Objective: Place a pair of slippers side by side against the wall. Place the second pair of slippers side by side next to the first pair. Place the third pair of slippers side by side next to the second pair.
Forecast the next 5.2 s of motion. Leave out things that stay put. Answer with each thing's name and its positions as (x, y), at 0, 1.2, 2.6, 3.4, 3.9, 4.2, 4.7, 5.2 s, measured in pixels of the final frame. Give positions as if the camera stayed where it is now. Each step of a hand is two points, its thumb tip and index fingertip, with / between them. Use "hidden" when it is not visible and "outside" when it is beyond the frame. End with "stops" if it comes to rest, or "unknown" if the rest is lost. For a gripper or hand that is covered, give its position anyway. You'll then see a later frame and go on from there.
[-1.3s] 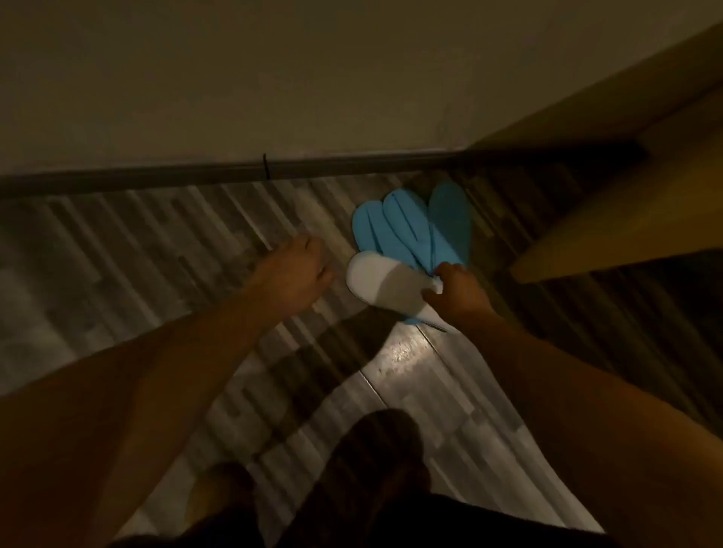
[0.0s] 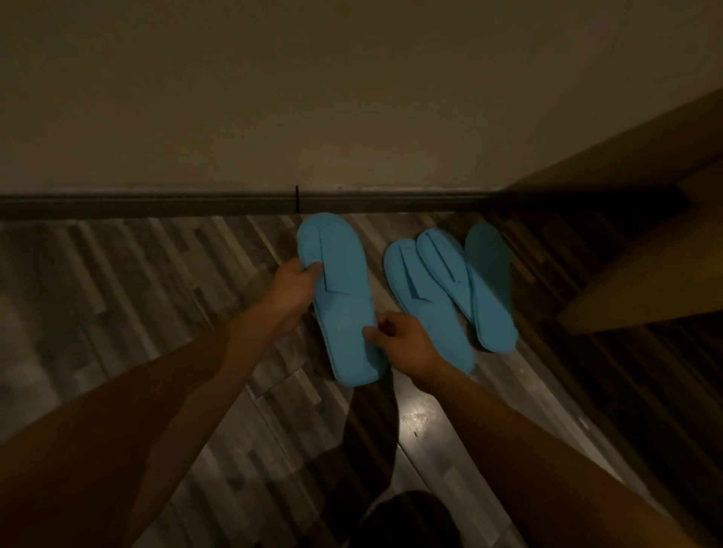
blue slipper with white sole: (341, 297) (275, 282) stops
blue slipper: (427, 306) (417, 292) (342, 291) (350, 284) stops
blue slipper: (467, 289) (467, 289) (467, 289) (389, 258) (406, 265) (421, 271) (432, 280) (415, 276)
left hand: (320, 264)/(322, 258) (288, 298)/(272, 279) (319, 421)/(308, 376) stops
right hand: (366, 327)/(372, 334) (421, 324)/(427, 318) (355, 324)/(370, 333) (406, 282)/(421, 259) (404, 292)/(446, 250) (431, 280)/(445, 276) (443, 290)/(456, 288) (430, 288)/(442, 279)

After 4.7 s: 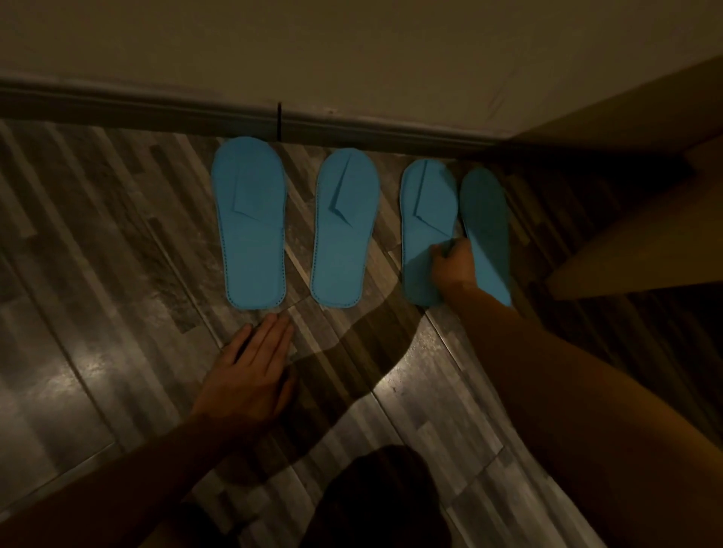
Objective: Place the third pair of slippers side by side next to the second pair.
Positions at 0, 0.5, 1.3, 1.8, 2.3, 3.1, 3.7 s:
blue slipper: (427, 232) (409, 226) (404, 223) (413, 225) stops
blue slipper: (487, 236) (487, 236) (487, 236) (487, 236) (495, 229) (503, 219) (493, 211)
left hand: (292, 371)/(284, 323) (290, 372)/(285, 323) (290, 372)/(284, 323) (292, 370)/(282, 326) (290, 370)/(283, 321) (399, 343)/(380, 301) (395, 345)/(376, 300)
right hand: (436, 244)/(450, 243) (423, 241)/(437, 233) (418, 239)/(435, 233) (427, 240)/(443, 235) (463, 265)/(505, 266) (464, 256)/(503, 255) (446, 249)/(485, 250)

